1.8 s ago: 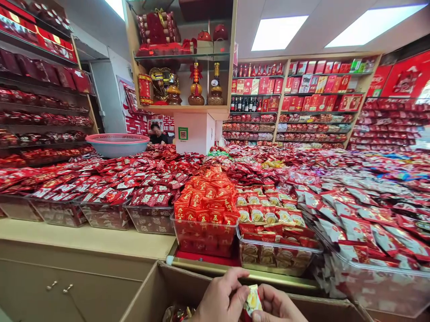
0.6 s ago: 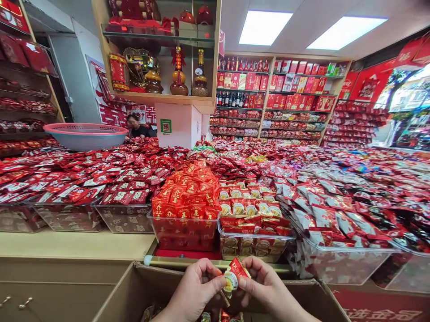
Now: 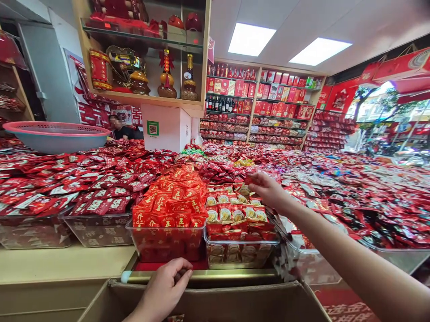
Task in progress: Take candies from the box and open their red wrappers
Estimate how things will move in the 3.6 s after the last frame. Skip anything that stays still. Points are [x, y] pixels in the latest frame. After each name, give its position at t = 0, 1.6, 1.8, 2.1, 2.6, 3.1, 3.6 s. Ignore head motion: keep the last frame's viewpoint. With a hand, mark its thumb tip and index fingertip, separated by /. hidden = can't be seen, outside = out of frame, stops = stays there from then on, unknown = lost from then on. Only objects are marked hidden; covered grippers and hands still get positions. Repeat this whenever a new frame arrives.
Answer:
red and white candy packet with green fruit picture: hidden hidden hidden [186, 307] [206, 278] [203, 272] [209, 272]
left hand: [191, 270]/[193, 274] [190, 273]/[194, 277] [189, 275]/[193, 279] [188, 265]/[196, 268] [200, 270]/[203, 289] [202, 272]/[200, 251] [202, 276]/[201, 254]

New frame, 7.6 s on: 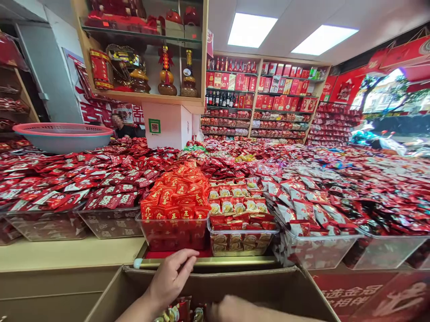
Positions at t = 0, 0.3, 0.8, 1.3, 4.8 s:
left hand: [194, 258]/[200, 256] [212, 261]/[213, 272] [205, 250]/[207, 262] [204, 251]/[204, 264] [196, 249]/[206, 256]
right hand: outside/[211, 318] [213, 275]/[217, 269] [209, 276]/[212, 263] [214, 259]/[216, 269] [215, 295]/[209, 284]

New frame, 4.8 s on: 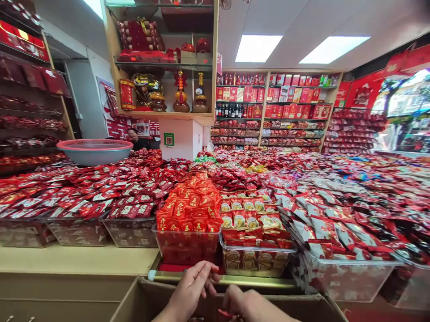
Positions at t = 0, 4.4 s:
right hand: [231, 319]/[223, 305] outside

